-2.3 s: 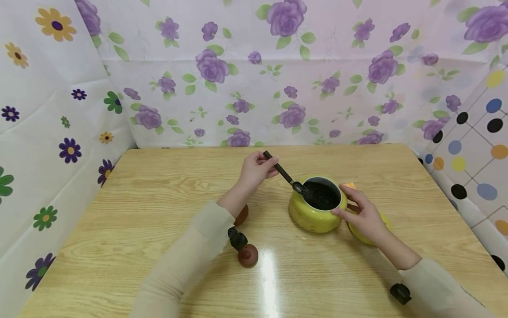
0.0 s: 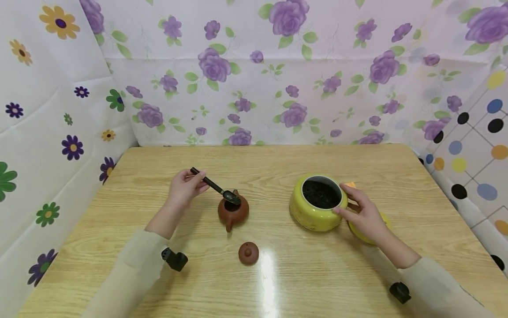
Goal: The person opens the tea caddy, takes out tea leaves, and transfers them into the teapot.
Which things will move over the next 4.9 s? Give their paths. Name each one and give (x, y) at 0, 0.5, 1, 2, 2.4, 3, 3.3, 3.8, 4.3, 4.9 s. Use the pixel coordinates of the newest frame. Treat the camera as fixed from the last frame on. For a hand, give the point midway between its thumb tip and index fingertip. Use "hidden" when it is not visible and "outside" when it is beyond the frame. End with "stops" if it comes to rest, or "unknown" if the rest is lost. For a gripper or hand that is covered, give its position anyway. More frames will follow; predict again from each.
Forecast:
black tea scoop: (216, 187) (211, 190) (212, 188) (214, 185) (214, 178) (231, 165) (241, 162) (261, 160) (287, 164) (303, 176)
left hand: (202, 173) (197, 174) (200, 172) (204, 168) (204, 162) (220, 151) (229, 146) (250, 145) (276, 151) (295, 163)

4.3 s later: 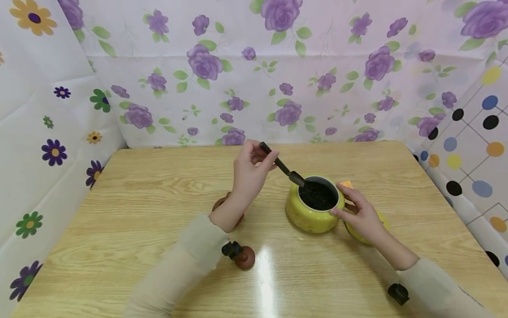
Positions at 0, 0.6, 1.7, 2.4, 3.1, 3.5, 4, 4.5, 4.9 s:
black tea scoop: (283, 166) (299, 178) (306, 182) (310, 182) (314, 185) (314, 185) (312, 185) stops
left hand: (270, 153) (290, 165) (302, 175) (309, 179) (312, 181) (312, 181) (308, 179) (305, 179) (303, 178)

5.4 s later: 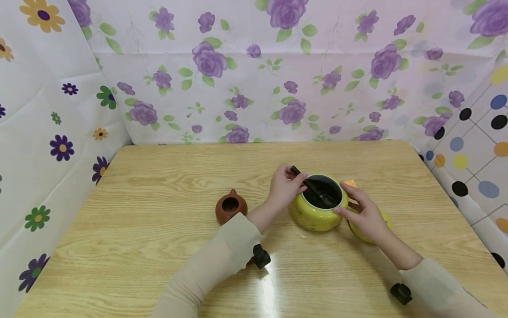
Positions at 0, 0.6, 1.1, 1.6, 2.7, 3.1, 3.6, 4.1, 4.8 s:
black tea scoop: (312, 187) (305, 185) (300, 180) (294, 177) (258, 171) (236, 170) (216, 181) (206, 187) (208, 185)
left hand: (299, 174) (289, 170) (283, 166) (275, 162) (240, 158) (218, 157) (200, 168) (190, 174) (198, 174)

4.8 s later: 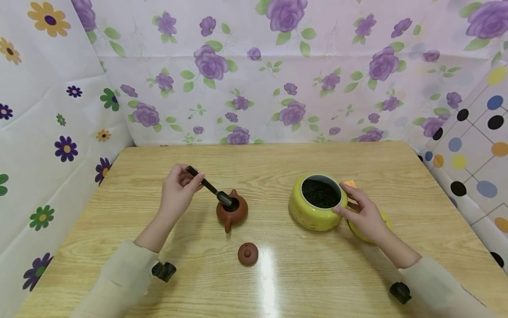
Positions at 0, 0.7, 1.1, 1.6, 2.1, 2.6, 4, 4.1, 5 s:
black tea scoop: (209, 185) (204, 182) (194, 188) (195, 207) (199, 219) (203, 224) (206, 227) stops
left hand: (199, 174) (193, 167) (182, 169) (187, 188) (192, 199) (196, 204) (196, 204) (194, 202) (198, 187)

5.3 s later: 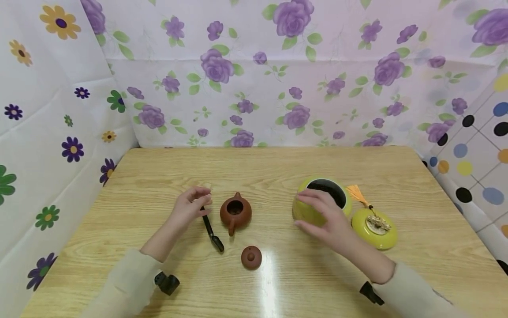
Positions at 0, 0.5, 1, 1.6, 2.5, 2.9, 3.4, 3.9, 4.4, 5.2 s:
brown clay teapot lid: (252, 257) (252, 257) (252, 257) (252, 257) (252, 259) (255, 253) (258, 238) (251, 221) (240, 209) (235, 206)
left hand: (209, 192) (216, 198) (219, 203) (221, 205) stops
right hand: (292, 208) (269, 226) (256, 242) (245, 253) (247, 257) (250, 250) (252, 236) (246, 220) (236, 206) (230, 205)

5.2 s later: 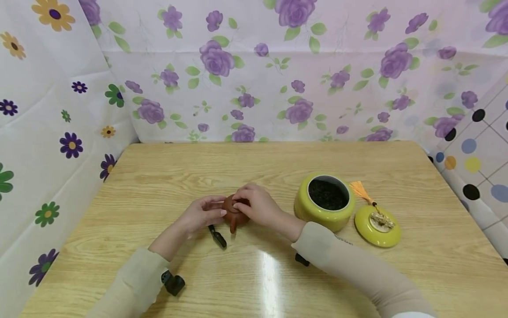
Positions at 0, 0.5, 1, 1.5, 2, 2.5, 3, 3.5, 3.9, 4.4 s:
left hand: (224, 203) (224, 203) (218, 194) (227, 181) (246, 175) (263, 177) (274, 181) (285, 184) (291, 188) (297, 188)
right hand: (231, 201) (231, 200) (232, 193) (248, 185) (279, 175) (309, 175) (331, 184) (348, 193) (362, 201) (369, 211)

